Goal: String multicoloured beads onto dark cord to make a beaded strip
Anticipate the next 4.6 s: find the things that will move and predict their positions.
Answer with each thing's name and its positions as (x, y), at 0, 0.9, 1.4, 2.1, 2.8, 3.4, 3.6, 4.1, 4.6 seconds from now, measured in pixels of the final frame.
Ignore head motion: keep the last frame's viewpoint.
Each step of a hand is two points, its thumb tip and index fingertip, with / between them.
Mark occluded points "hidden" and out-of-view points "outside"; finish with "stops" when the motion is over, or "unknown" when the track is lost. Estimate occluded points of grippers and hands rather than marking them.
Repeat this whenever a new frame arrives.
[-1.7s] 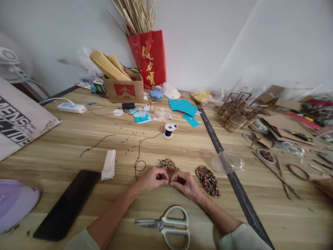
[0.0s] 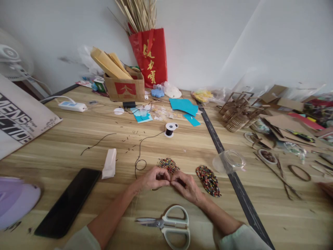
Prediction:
dark cord strung with multicoloured beads: (162, 185) (162, 186) (163, 185) (161, 183) (155, 184) (153, 182) stops
left hand: (170, 185)/(169, 184) (171, 185)/(168, 184) (170, 184)/(169, 184) (170, 183)/(168, 183) (168, 177)/(166, 178) (168, 174)/(166, 174) (168, 173)/(165, 174) stops
right hand: (172, 182)/(172, 185) (172, 182)/(172, 185) (172, 182)/(172, 185) (180, 172)/(179, 173) (181, 170)/(178, 169) stops

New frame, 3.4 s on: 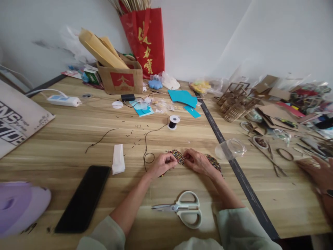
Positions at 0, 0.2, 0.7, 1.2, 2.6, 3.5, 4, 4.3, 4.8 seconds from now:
right hand: (187, 161)/(185, 159) (188, 161)/(186, 159) (188, 161)/(186, 158) (188, 160)/(186, 159) (182, 164)/(181, 165) stops

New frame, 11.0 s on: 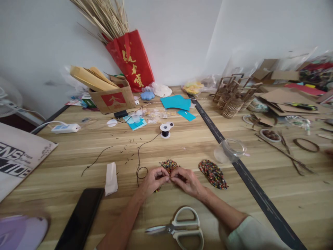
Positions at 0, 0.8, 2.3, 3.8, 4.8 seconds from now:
left hand: (172, 179)/(168, 180) (173, 182)/(170, 181) (168, 172)/(165, 174) (169, 178)/(168, 180) (169, 178)/(168, 181)
right hand: (171, 179)/(171, 181) (173, 179)/(172, 182) (173, 173)/(172, 174) (172, 177)/(170, 178) (172, 178)/(171, 180)

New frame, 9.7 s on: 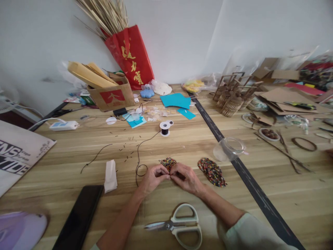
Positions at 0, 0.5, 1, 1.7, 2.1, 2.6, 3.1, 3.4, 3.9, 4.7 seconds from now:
left hand: (172, 177)/(168, 176) (171, 175)/(168, 175) (170, 173)/(168, 176) (168, 175)/(166, 176) (167, 174)/(166, 174) (164, 169)/(163, 170) (165, 169)/(162, 171) (164, 168)/(163, 171) (167, 171)/(164, 172) (167, 172)/(165, 175)

